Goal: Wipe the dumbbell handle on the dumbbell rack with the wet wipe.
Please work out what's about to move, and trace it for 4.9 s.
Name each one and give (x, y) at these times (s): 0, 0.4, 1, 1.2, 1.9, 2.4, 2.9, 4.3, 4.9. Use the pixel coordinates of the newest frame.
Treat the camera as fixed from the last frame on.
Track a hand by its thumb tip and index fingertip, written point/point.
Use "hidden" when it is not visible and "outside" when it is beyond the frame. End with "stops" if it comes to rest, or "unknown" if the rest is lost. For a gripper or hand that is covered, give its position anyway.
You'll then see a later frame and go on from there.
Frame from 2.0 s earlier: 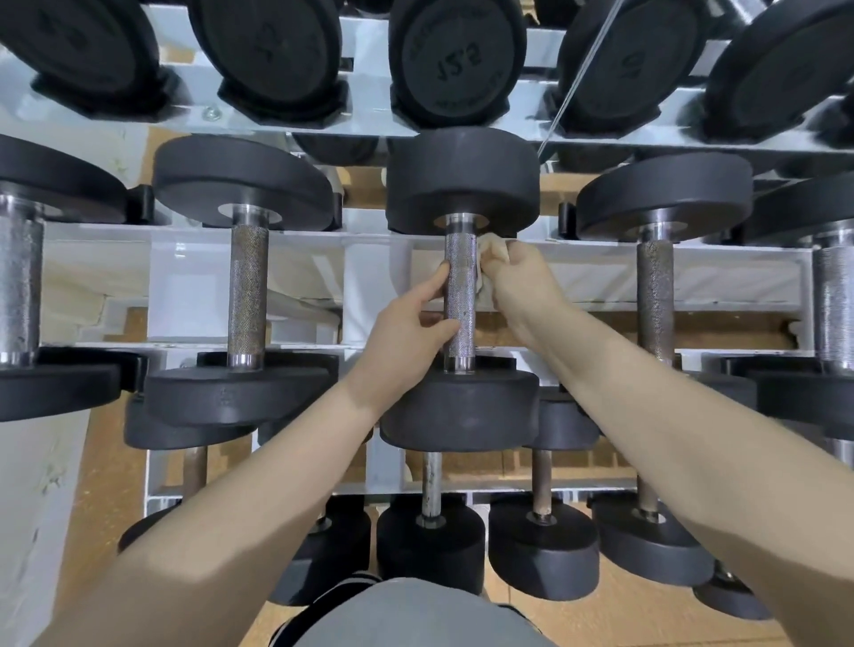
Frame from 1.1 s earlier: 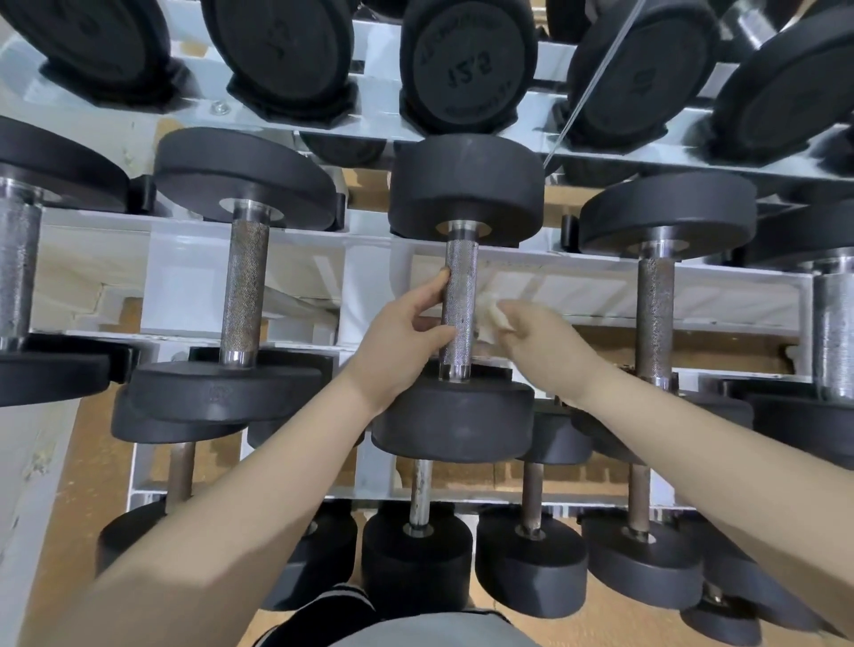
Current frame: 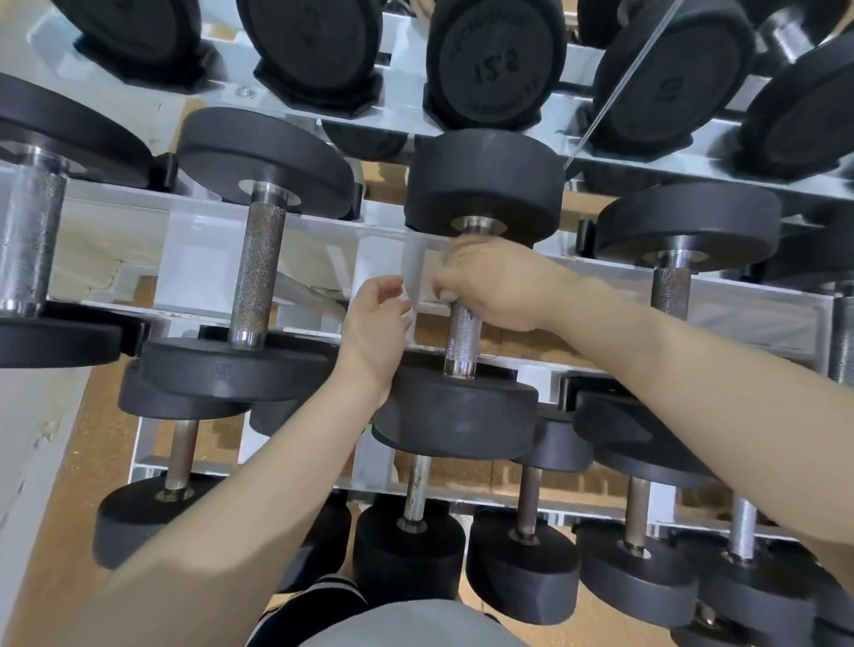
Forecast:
stained white wet wipe: (442, 273) (434, 271) (533, 274) (504, 268) (452, 256) (507, 281) (487, 365) (470, 321) (496, 354)
left hand: (394, 302)/(404, 277) (391, 293)/(405, 269) (458, 311)/(455, 277) (473, 345)/(458, 281) (467, 323)/(445, 267) (452, 319)/(462, 285) (435, 327)/(465, 285) (389, 281)/(415, 269) (419, 286)/(433, 266)
right hand: (460, 292)/(454, 297) (454, 273)/(426, 280) (541, 270)/(518, 299) (509, 259)/(499, 259) (473, 287)/(451, 256) (504, 269)/(487, 271) (514, 370)/(491, 385) (465, 307)/(446, 331) (488, 334)/(466, 340)

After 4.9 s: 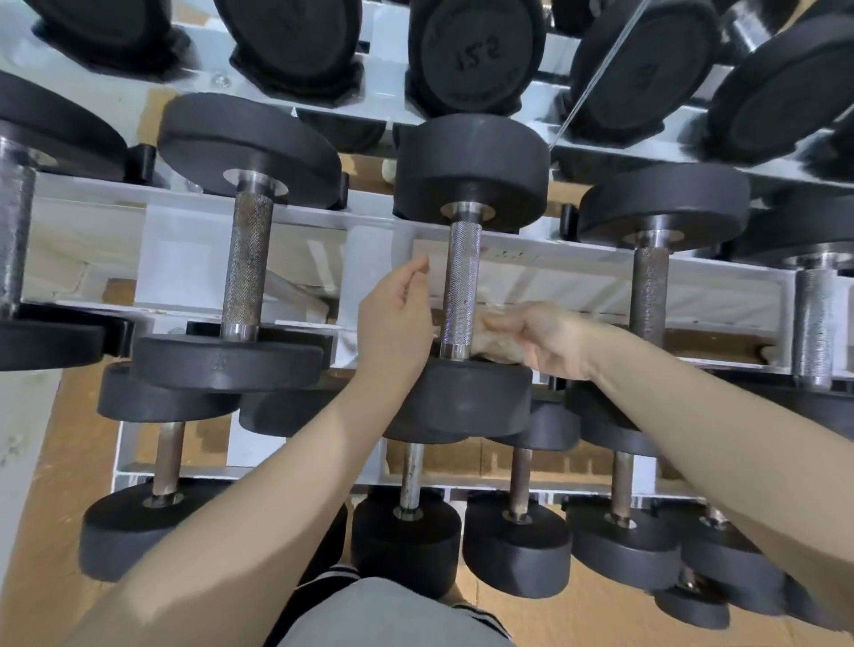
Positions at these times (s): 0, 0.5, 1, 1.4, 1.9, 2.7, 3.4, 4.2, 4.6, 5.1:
stained white wet wipe: (491, 336) (636, 322) (774, 394) (782, 314) (686, 267) (676, 259) (652, 251) (643, 256) (673, 274) (622, 339)
left hand: (414, 272)/(426, 252) (658, 293)/(634, 284) (761, 394)/(769, 402) (674, 313)/(671, 281) (645, 307)/(632, 269) (656, 306)/(650, 267) (605, 306)/(615, 288) (583, 297)/(600, 286) (592, 293)/(618, 287) (581, 299)/(587, 283)
right hand: (481, 318)/(461, 323) (644, 301)/(597, 288) (785, 391)/(752, 380) (774, 308)/(776, 312) (672, 273)/(656, 272) (672, 274)/(650, 275) (712, 285)/(648, 270) (677, 300)/(638, 296) (716, 306)/(654, 289) (650, 349)/(616, 350)

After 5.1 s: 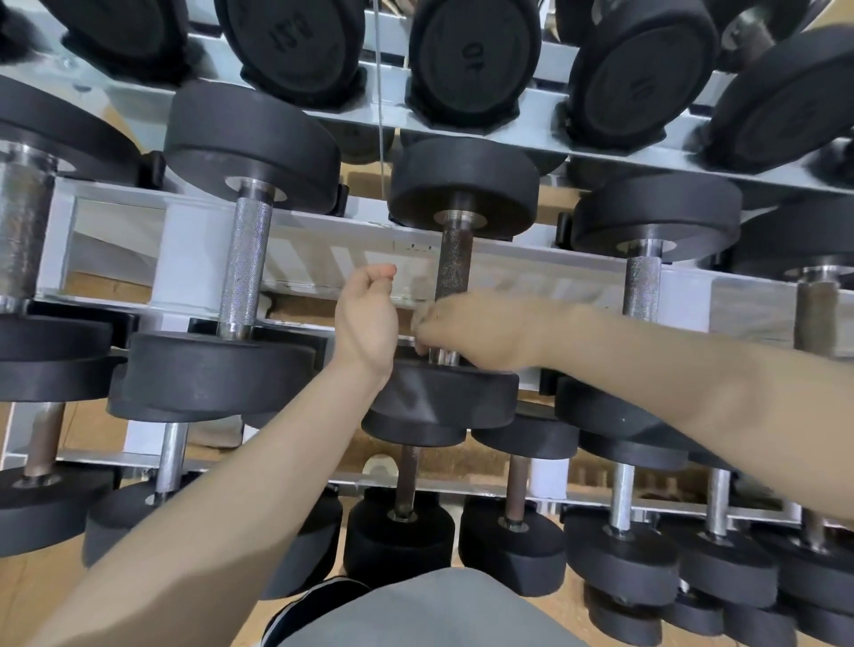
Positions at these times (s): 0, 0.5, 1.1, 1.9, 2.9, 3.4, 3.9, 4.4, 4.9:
stained white wet wipe: (422, 324) (419, 266) (487, 263) (432, 239) (487, 331) (467, 334) (570, 321) (731, 355) (703, 357)
left hand: (379, 281)/(394, 266) (377, 272)/(400, 266) (438, 281)/(446, 250) (445, 292)/(440, 257) (447, 281)/(438, 259) (433, 280)/(446, 253) (518, 279)/(526, 250) (724, 349)/(723, 361) (708, 292)/(718, 333)
right hand: (445, 334)/(420, 336) (437, 276)/(427, 275) (485, 250)/(467, 242) (443, 272)/(427, 240) (478, 322)/(455, 318) (468, 345)/(457, 343) (585, 307)/(558, 302) (743, 330)/(758, 315) (725, 360)/(690, 331)

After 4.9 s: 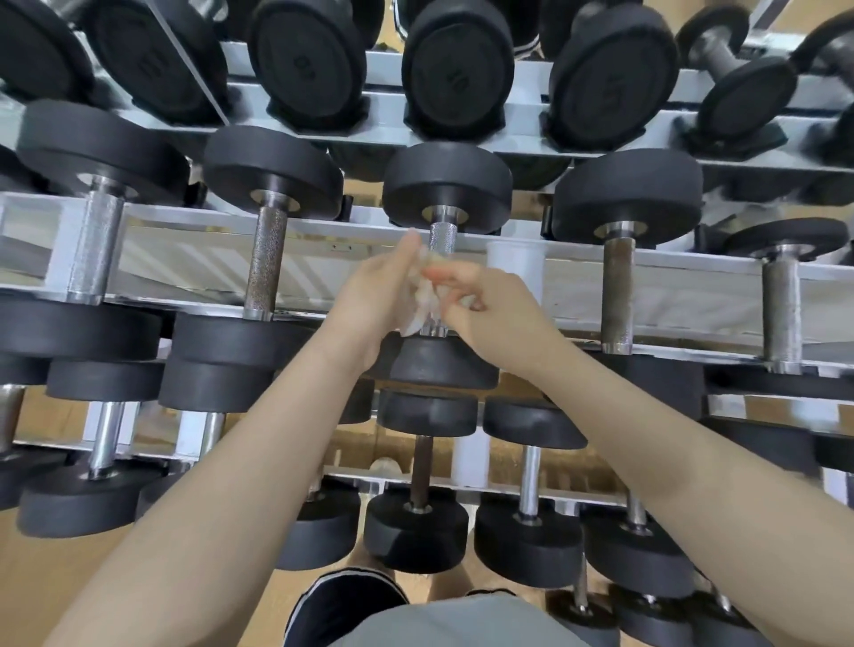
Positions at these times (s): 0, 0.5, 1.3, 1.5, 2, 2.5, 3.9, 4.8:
stained white wet wipe: (426, 293) (455, 265) (462, 275) (471, 257) (461, 308) (467, 257) (433, 241) (417, 289)
left hand: (422, 235)/(440, 272) (425, 255)/(436, 241) (435, 281)/(430, 245) (437, 281)/(432, 246) (435, 280)/(430, 248) (435, 279)/(430, 246) (405, 264)/(422, 261) (373, 255)/(393, 247)
right hand: (437, 293)/(410, 270) (452, 261)/(454, 256) (445, 284)/(443, 300) (471, 274)/(451, 269) (460, 309)/(445, 317) (462, 271)/(438, 276) (450, 248)/(439, 250) (436, 284)/(421, 288)

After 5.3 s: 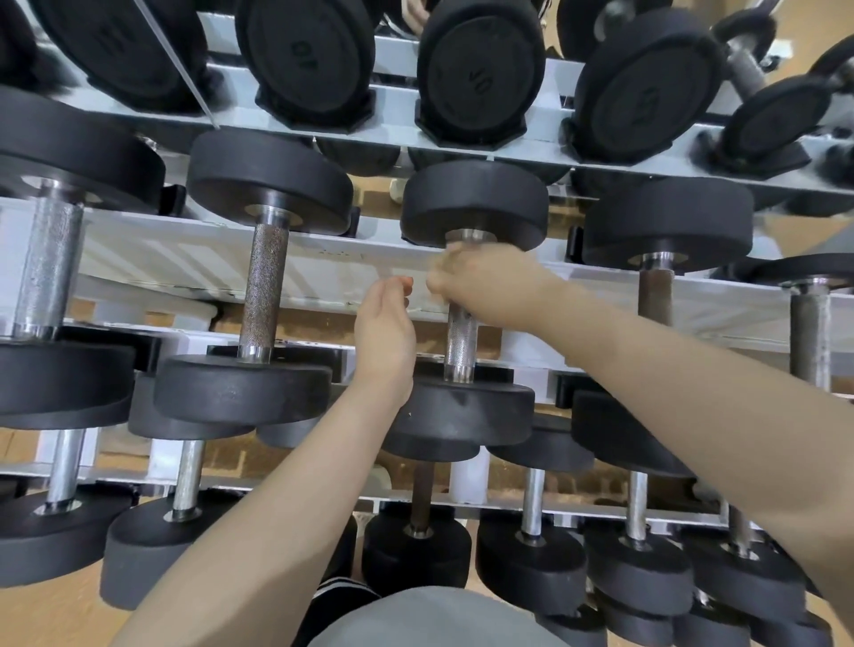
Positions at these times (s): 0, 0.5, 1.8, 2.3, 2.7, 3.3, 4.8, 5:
stained white wet wipe: (442, 267) (532, 254) (503, 309) (488, 352) (493, 270) (487, 238) (449, 263) (459, 270)
left hand: (391, 287)/(412, 277) (459, 321)/(448, 281) (438, 321)/(456, 279) (458, 322)/(458, 275) (457, 323)/(454, 276) (434, 315)/(451, 278) (387, 294)/(400, 280) (389, 296)/(404, 283)
right hand: (460, 278)/(441, 282) (537, 247)/(518, 263) (490, 310)/(500, 324) (493, 358)/(474, 360) (489, 266)/(479, 258) (497, 240)/(497, 246) (462, 297)/(436, 300) (451, 361)/(419, 371)

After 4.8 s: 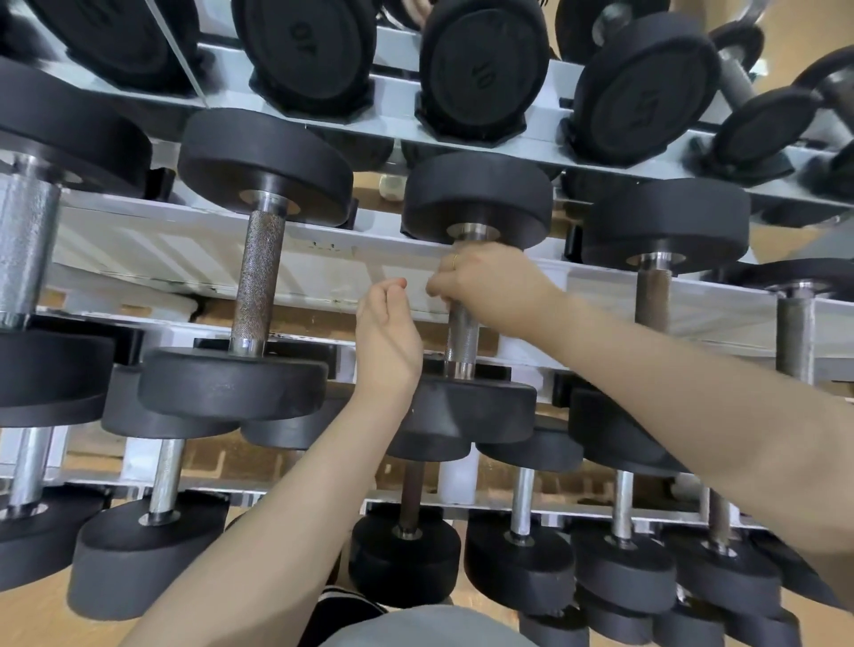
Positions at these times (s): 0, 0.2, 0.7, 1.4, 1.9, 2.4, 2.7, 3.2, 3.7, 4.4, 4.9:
stained white wet wipe: (451, 256) (462, 264) (488, 283) (480, 265) (473, 252) (485, 256) (491, 258) (489, 341) (633, 342) (735, 358) (640, 293)
left hand: (389, 286)/(401, 273) (391, 288)/(405, 276) (469, 312)/(459, 263) (466, 322)/(461, 265) (469, 321)/(459, 264) (406, 304)/(410, 279) (430, 304)/(439, 282) (434, 298)/(453, 281) (634, 322)/(633, 310) (730, 348)/(758, 365) (664, 359)/(644, 345)
right hand: (464, 291)/(437, 294) (453, 355)/(420, 366) (486, 283)/(479, 289) (476, 315)/(452, 296) (489, 231)/(475, 226) (462, 361)/(456, 367) (509, 252)/(492, 244) (480, 352)/(464, 343) (629, 323)/(612, 325) (723, 353)/(718, 352) (665, 318)/(655, 319)

